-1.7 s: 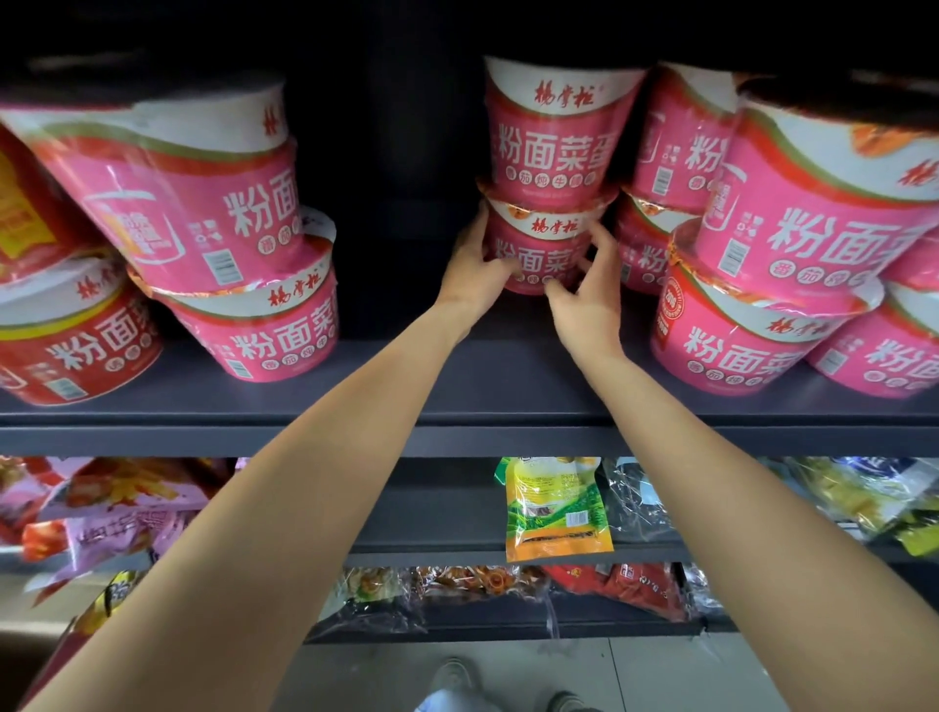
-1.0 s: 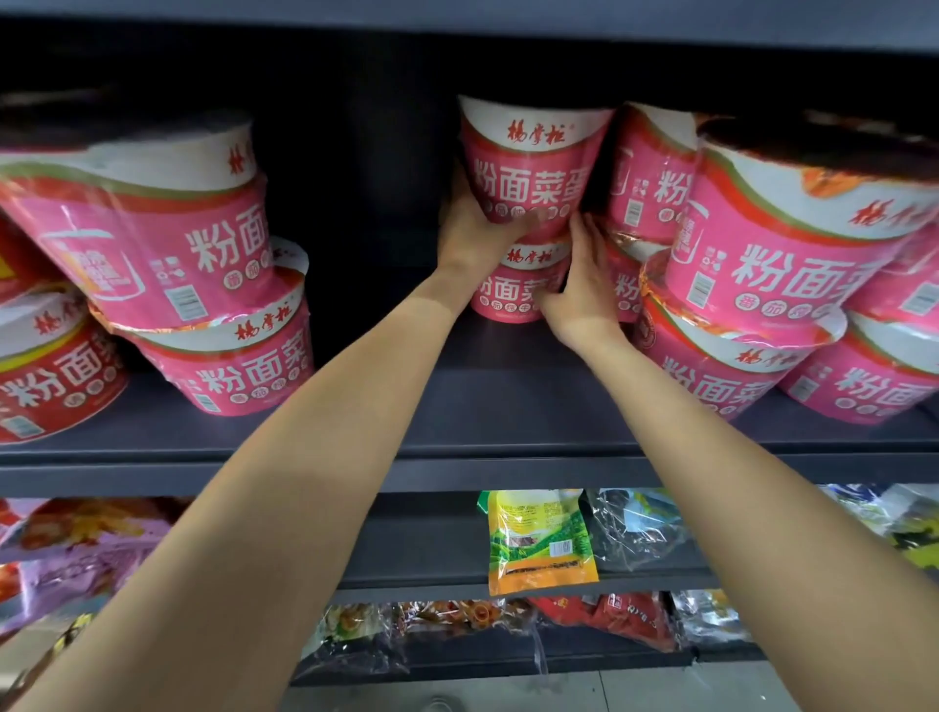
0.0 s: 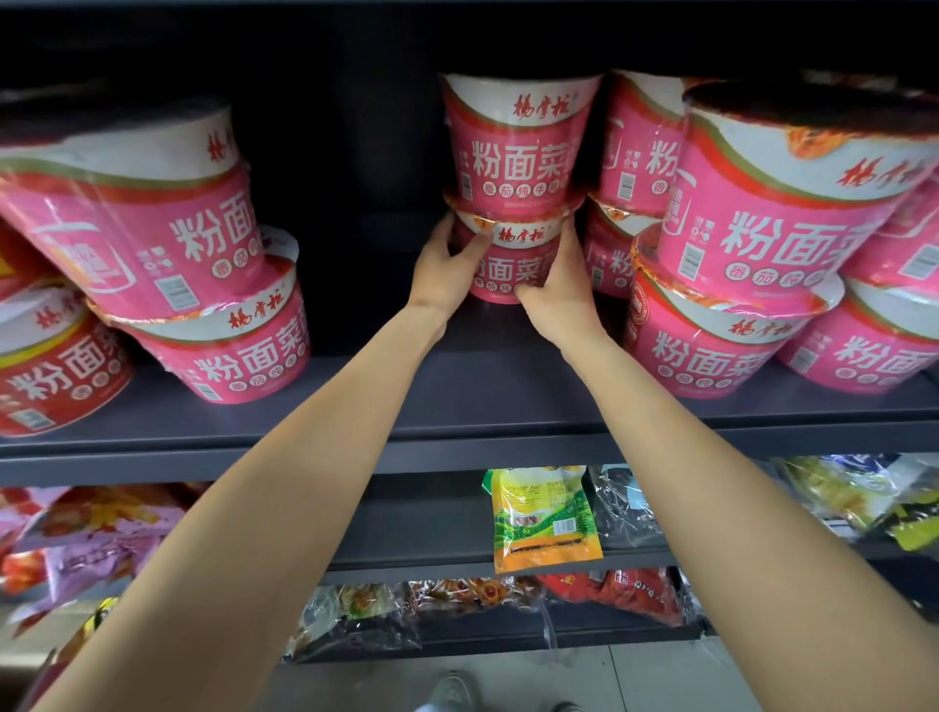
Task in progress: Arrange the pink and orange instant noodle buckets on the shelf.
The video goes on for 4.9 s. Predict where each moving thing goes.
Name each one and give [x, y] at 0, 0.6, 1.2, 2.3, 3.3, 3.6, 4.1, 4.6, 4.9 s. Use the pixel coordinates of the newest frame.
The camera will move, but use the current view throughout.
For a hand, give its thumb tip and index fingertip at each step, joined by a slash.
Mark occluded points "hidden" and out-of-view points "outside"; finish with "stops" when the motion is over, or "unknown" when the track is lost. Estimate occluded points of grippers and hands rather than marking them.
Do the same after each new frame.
stack of two pink noodle buckets: [514, 188] [515, 188] [456, 162] stops
stack of two pink noodle buckets: [164, 257] [164, 257] [164, 257] [503, 251] [543, 258] [554, 259] stops
left hand: [492, 228]/[466, 211] [505, 179]/[466, 156] [93, 310]/outside [507, 302]/[411, 230] [535, 270]/[435, 205] [596, 249]/[490, 185] [535, 270]/[472, 197] [518, 313]/[486, 283] [508, 309]/[494, 281]
right hand: [507, 283]/[550, 212] [515, 254]/[561, 174] [191, 329]/[279, 237] [527, 347]/[581, 272] [583, 313]/[643, 225] [562, 332]/[625, 217] [578, 308]/[648, 205] [562, 399]/[608, 302] [553, 399]/[598, 308]

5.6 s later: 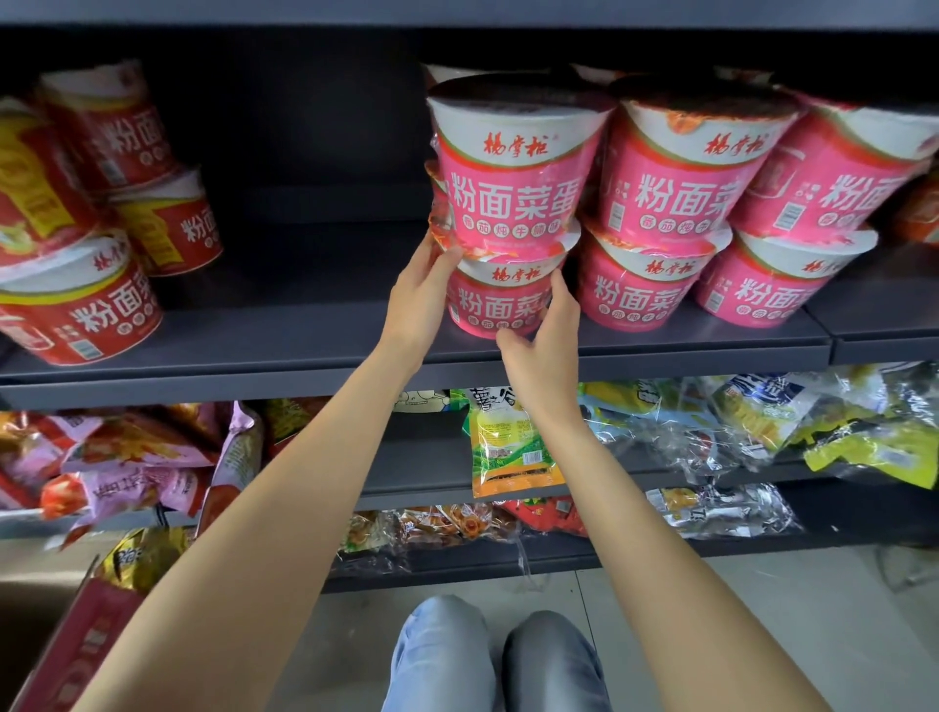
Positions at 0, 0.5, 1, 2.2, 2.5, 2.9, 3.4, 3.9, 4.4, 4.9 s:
stack of two orange noodle buckets: [51, 238] [51, 238] [51, 238] [4, 227] [141, 220] [265, 186] [314, 165] [345, 158] stops
left hand: [461, 243]/[459, 223] [458, 242]/[441, 191] [455, 243]/[440, 195] outside [114, 264]/[63, 231] [257, 218]/[213, 181] [313, 198]/[266, 160] [343, 189]/[301, 154] [347, 187]/[308, 138] [324, 170]/[279, 148]
right hand: [501, 326]/[547, 260] [526, 276]/[566, 205] [525, 275]/[562, 201] [58, 313]/[105, 220] [161, 287]/[217, 199] [272, 245]/[335, 174] [328, 217]/[391, 179] [364, 208]/[417, 171] [363, 207]/[395, 134] [358, 229]/[417, 169]

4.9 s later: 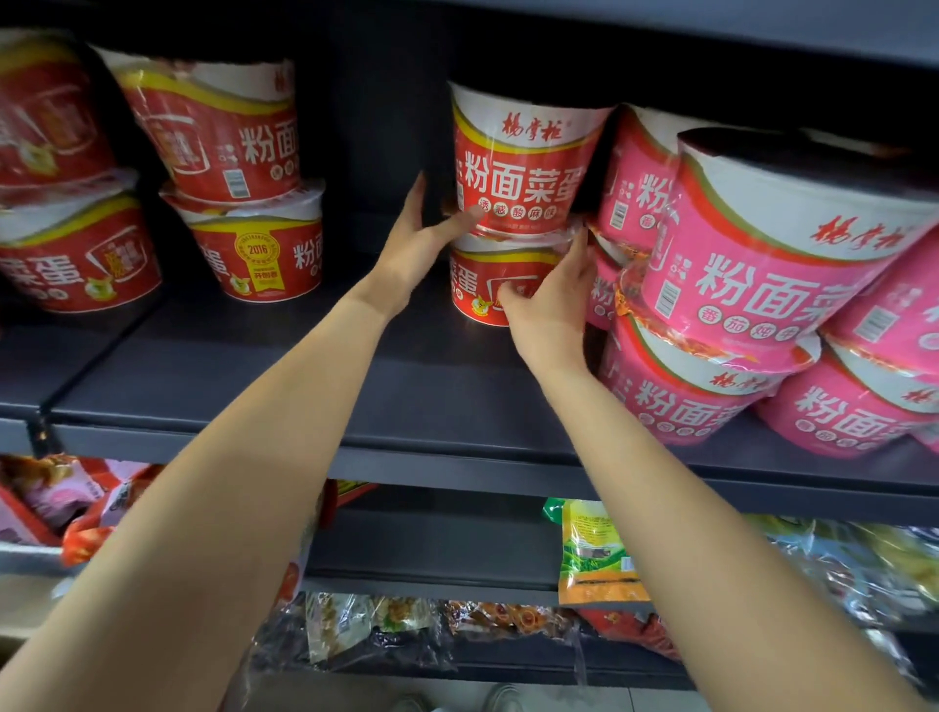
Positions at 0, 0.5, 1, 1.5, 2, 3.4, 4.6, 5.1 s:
stack of two orange noodle buckets: [516, 203] [519, 202] [502, 202] [510, 204] [509, 202] [503, 203] [512, 204] [571, 201]
left hand: [479, 211]/[420, 177] [544, 221]/[461, 158] [515, 213]/[438, 152] [455, 212]/[442, 203] [477, 225]/[446, 211] [498, 181]/[452, 135] [485, 226]/[447, 192] [185, 214]/[127, 184]
right hand: [498, 281]/[581, 223] [442, 269]/[578, 240] [500, 287]/[562, 239] [505, 266]/[563, 220] [517, 291]/[569, 230] [502, 266]/[550, 182] [502, 297]/[552, 223] [259, 225]/[298, 174]

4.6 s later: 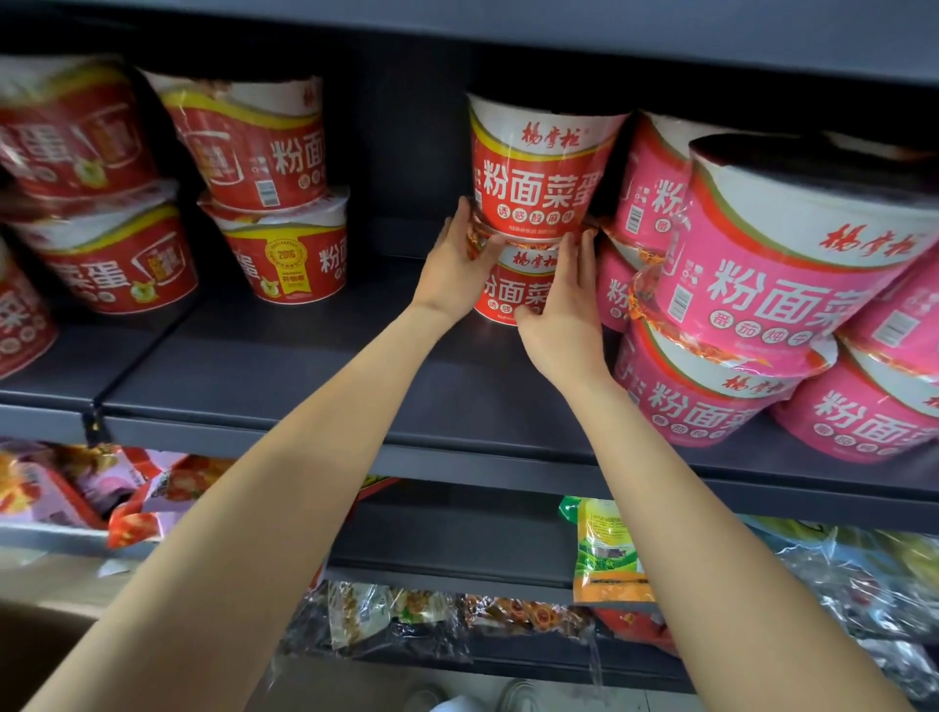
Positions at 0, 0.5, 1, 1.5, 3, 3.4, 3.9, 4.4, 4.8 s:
stack of two orange noodle buckets: [531, 206] [596, 203] stops
stack of two orange noodle buckets: [264, 191] [259, 189] [285, 207] [462, 267] [536, 282] [536, 277] stops
left hand: [503, 231]/[467, 198] [223, 222]/[170, 195] [252, 230]/[191, 191] [431, 312]/[357, 255] [467, 302]/[465, 292] [493, 318]/[455, 301] [517, 281]/[452, 221] [523, 300]/[459, 218] [534, 331]/[466, 235]
right hand: [519, 300]/[568, 227] [289, 232]/[325, 183] [312, 239]/[358, 205] [512, 320]/[559, 275] [578, 355]/[606, 317] [590, 339]/[620, 300] [646, 315]/[655, 251] [569, 343]/[646, 252] [569, 333]/[642, 242]

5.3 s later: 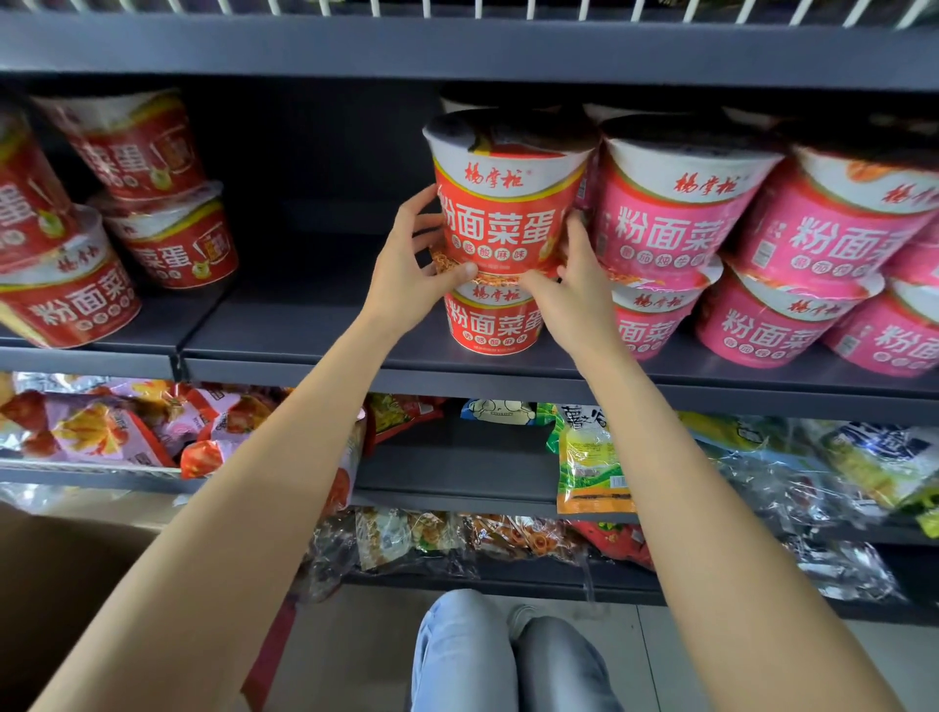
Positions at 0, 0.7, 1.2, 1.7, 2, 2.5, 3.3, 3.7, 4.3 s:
stack of two orange noodle buckets: [502, 235] [500, 234] [502, 234] [450, 232] stops
stack of two orange noodle buckets: [150, 191] [150, 191] [150, 191] [150, 191] [150, 191] [152, 183] [231, 204] [248, 209] [358, 186]
left hand: [480, 262]/[432, 193] [473, 265]/[435, 202] [462, 259]/[434, 199] [73, 306]/[63, 282] [171, 284]/[125, 242] [218, 255]/[145, 216] [217, 209]/[157, 192] [254, 255]/[175, 198] [370, 227]/[320, 178]
right hand: [512, 262]/[550, 201] [530, 284]/[562, 216] [508, 285]/[554, 214] [263, 296]/[248, 273] [196, 243]/[222, 205] [186, 198]/[214, 194] [274, 215]/[303, 171] [264, 232]/[299, 174] [368, 229]/[416, 186]

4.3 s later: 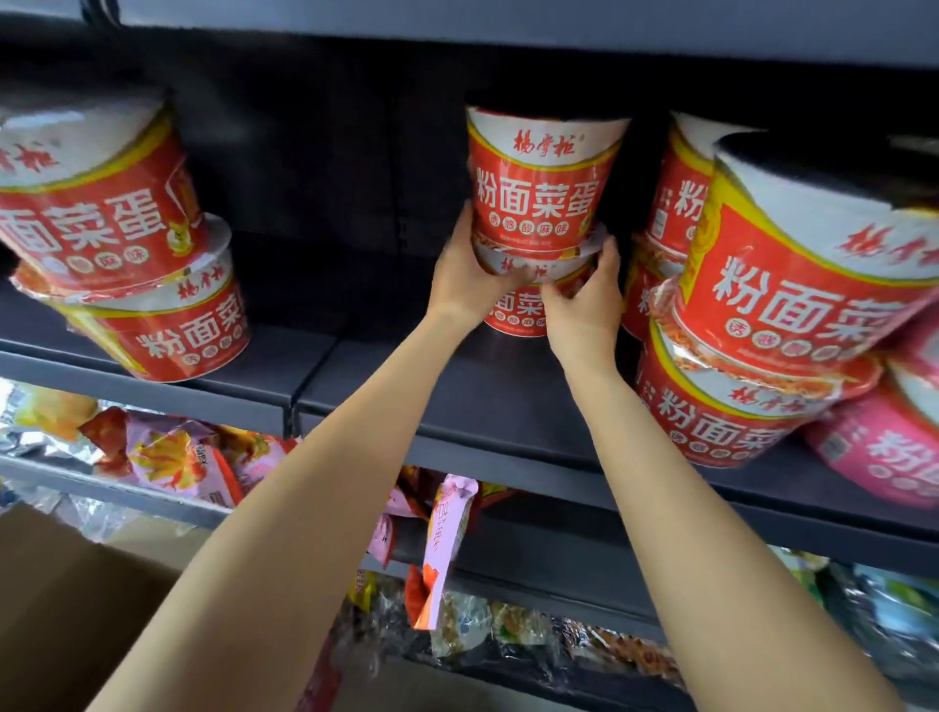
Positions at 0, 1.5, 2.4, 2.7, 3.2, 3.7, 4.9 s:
stack of two orange noodle buckets: [536, 217] [558, 214] stops
stack of two orange noodle buckets: [114, 242] [114, 242] [114, 242] [114, 242] [163, 241] [426, 268] [548, 284]
left hand: [545, 271]/[484, 203] [521, 251]/[496, 186] [376, 298]/[378, 260] [79, 313]/outside [169, 293]/[73, 252] [412, 315]/[359, 248] [525, 336]/[474, 264]
right hand: [540, 272]/[607, 223] [561, 290]/[609, 207] [477, 315]/[493, 250] [195, 299]/[228, 249] [204, 245]/[216, 228] [468, 300]/[484, 263] [589, 400]/[636, 302]

